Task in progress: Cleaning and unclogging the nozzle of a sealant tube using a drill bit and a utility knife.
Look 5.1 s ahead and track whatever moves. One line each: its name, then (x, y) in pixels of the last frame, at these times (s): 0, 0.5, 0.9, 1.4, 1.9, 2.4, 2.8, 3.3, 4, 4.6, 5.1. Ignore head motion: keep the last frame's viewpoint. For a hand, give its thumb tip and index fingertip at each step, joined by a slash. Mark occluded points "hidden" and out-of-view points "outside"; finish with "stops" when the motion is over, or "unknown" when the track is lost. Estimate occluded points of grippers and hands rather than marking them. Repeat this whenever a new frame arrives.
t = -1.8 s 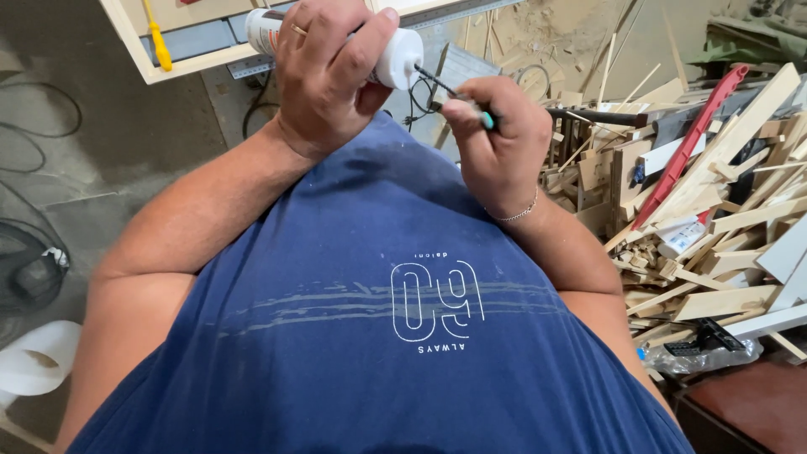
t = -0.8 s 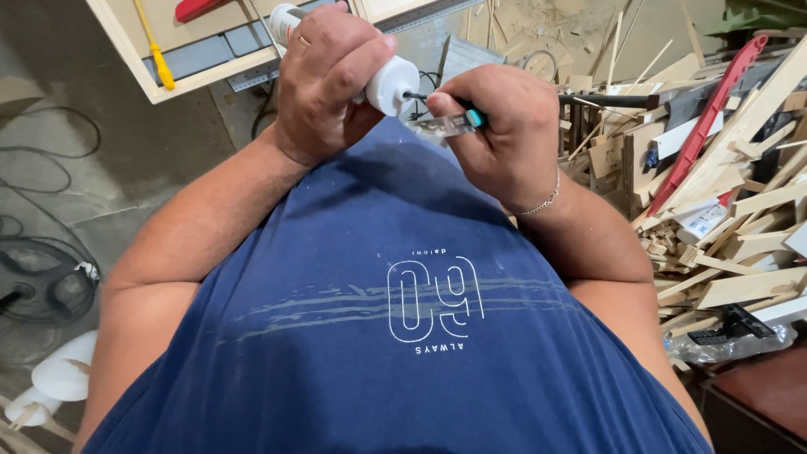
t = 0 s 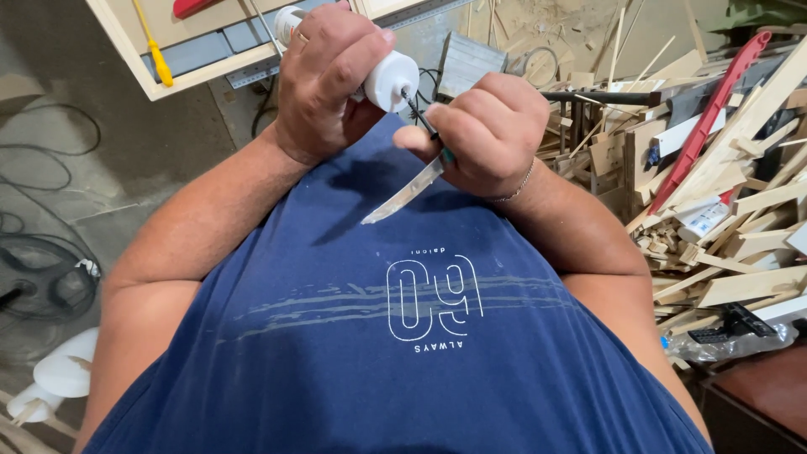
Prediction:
white sealant tube: (345, 55) (347, 58) (343, 58) (344, 58) (344, 56) (344, 57) (343, 56) (345, 55) (246, 19) (254, 29) (255, 35)
knife with teal and black handle: (439, 161) (443, 176) (463, 139) (493, 105) (483, 140) (493, 144) (507, 132) (487, 126) (434, 91) (432, 62) (421, 98)
black drill bit: (417, 113) (416, 106) (424, 97) (424, 95) (423, 99) (426, 97) (429, 93) (433, 88) (362, 50) (376, 41) (369, 56)
left hand: (393, 67)/(391, 41) (395, 71)/(395, 43) (397, 76)/(394, 44) (405, 76)/(395, 46) (399, 74)/(390, 40) (395, 71)/(387, 39) (395, 78)/(388, 34) (409, 79)/(406, 32) (323, 40)/outside (336, 32)/outside (344, 37)/outside
right hand: (399, 139)/(436, 116) (420, 123)/(431, 114) (431, 103)/(441, 105) (449, 83)/(457, 99) (441, 106)/(450, 112) (451, 106)/(457, 121) (461, 98)/(464, 110) (449, 90)/(457, 106) (376, 54)/(398, 73) (391, 34)/(420, 74) (376, 67)/(398, 64)

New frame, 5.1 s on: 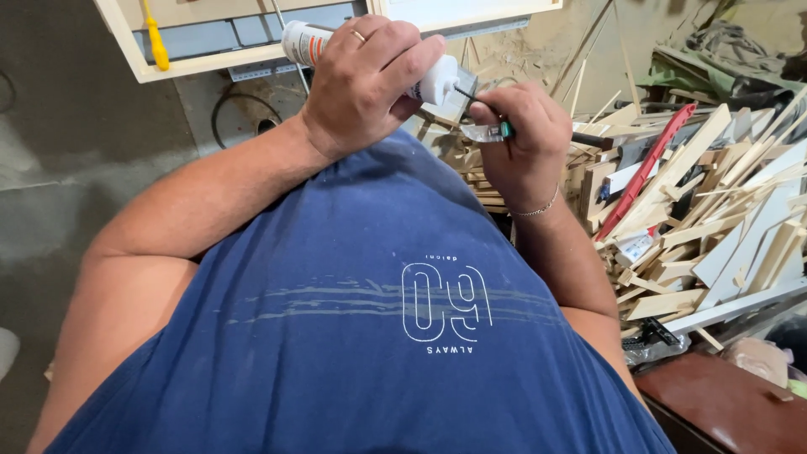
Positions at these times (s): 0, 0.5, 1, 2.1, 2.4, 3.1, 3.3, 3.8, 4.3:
white sealant tube: (368, 62) (385, 69) (397, 78) (361, 82) (307, 117) (19, 169) outside outside outside
knife with teal and black handle: (501, 130) (527, 102) (531, 124) (532, 74) (469, 7) outside outside outside outside
black drill bit: (467, 95) (483, 87) (498, 101) (481, 69) (422, 18) outside outside outside hidden
left hand: (433, 72)/(438, 42) (445, 79)/(457, 49) (456, 87)/(474, 54) (413, 71)/(409, 33) (350, 102)/(314, 68) (64, 153)/outside outside outside outside
right hand: (475, 105)/(483, 102) (500, 77)/(507, 97) (513, 108)/(512, 120) (508, 76)/(515, 77) (447, 26)/(447, 33) outside outside outside outside

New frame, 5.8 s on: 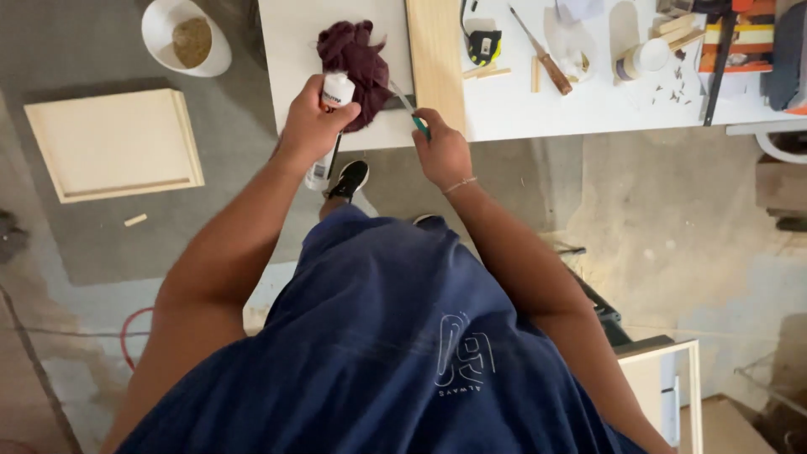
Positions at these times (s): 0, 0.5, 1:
white sealant tube: (328, 130) (312, 80) (313, 74)
knife with teal and black handle: (415, 116) (391, 102) (382, 112)
maroon rag: (357, 71) (345, 99) (348, 102)
left hand: (359, 109)/(344, 92) (346, 65)/(340, 40) (349, 71)/(345, 54)
right hand: (418, 134)/(417, 117) (398, 120)/(392, 105) (389, 113)/(387, 115)

